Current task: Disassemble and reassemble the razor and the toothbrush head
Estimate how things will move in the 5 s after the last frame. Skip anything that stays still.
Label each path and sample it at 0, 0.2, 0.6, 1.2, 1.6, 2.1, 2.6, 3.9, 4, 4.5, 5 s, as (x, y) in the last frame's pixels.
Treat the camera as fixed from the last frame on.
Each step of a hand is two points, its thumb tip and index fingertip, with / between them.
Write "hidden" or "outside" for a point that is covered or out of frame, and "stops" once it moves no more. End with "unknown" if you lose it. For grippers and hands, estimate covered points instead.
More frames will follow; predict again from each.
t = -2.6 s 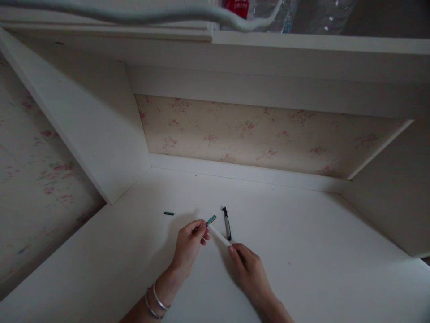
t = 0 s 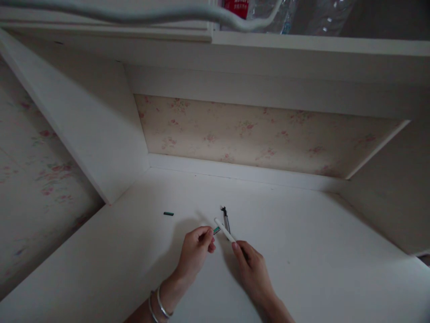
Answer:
green razor blade cartridge: (218, 230) (214, 228) (217, 230) (213, 225) (214, 223) (221, 230) (235, 262) (330, 250) (326, 247) (343, 257) (343, 257)
white toothbrush with dark bristles: (232, 240) (233, 240) (233, 240) (231, 242) (229, 244) (229, 244) (248, 254) (311, 234) (309, 233) (332, 240) (332, 250)
left hand: (213, 228)/(215, 239) (212, 226)/(213, 236) (213, 228)/(214, 238) (211, 225)/(213, 234) (211, 225)/(213, 234) (216, 229)/(217, 240) (229, 246)/(226, 260) (232, 254)/(231, 263) (232, 255)/(231, 264) (232, 254)/(231, 263) (224, 244)/(223, 252)
right hand: (235, 244)/(231, 251) (235, 245)/(231, 251) (235, 245)/(231, 251) (234, 246)/(230, 252) (233, 248)/(228, 254) (234, 247)/(229, 253) (238, 258)/(232, 247) (309, 237)/(309, 239) (308, 237)/(308, 238) (339, 247)/(334, 240) (334, 256)/(330, 251)

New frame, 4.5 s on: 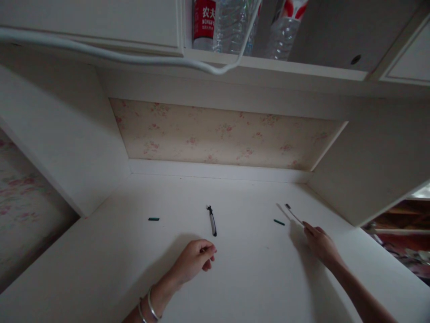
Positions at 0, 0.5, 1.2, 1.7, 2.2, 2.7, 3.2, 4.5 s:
green razor blade cartridge: (154, 219) (154, 219) (154, 219) (154, 219) (154, 219) (154, 219) (153, 219) (180, 215)
white toothbrush with dark bristles: (302, 223) (302, 232) (303, 233) (278, 228) (277, 230) (297, 229) stops
left hand: (217, 248)/(217, 256) (209, 240)/(210, 247) (147, 221)/(148, 214) (149, 221)/(150, 217) (150, 221)/(150, 217) (148, 222)/(148, 217) (149, 222)/(149, 215) (180, 217)/(184, 218)
right hand: (306, 228)/(303, 223) (302, 236)/(300, 232) (304, 235)/(301, 235) (283, 234)/(280, 233) (281, 236)/(276, 233) (298, 230)/(296, 228) (297, 229)/(297, 226) (217, 216)/(215, 215)

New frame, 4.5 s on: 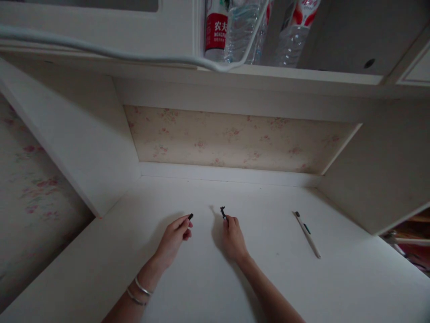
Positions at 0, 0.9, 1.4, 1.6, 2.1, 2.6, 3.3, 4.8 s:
green razor blade cartridge: (190, 217) (207, 235) (219, 247) (219, 247) (218, 246) (219, 247) (209, 226) (213, 229)
black and silver razor handle: (226, 220) (232, 237) (231, 240) (231, 242) (233, 240) (232, 239) (234, 240) (224, 252)
left hand: (189, 219)/(193, 221) (218, 237)/(225, 246) (218, 241)/(224, 253) (218, 246)/(224, 255) (216, 244)/(220, 250) (217, 239)/(223, 251) (204, 228)/(210, 223) (208, 233)/(214, 223)
right hand: (225, 220)/(223, 218) (221, 235)/(219, 237) (221, 241)/(218, 248) (219, 244)/(218, 250) (221, 243)/(219, 244) (220, 245)/(224, 242) (234, 229)/(229, 233) (222, 237)/(221, 253)

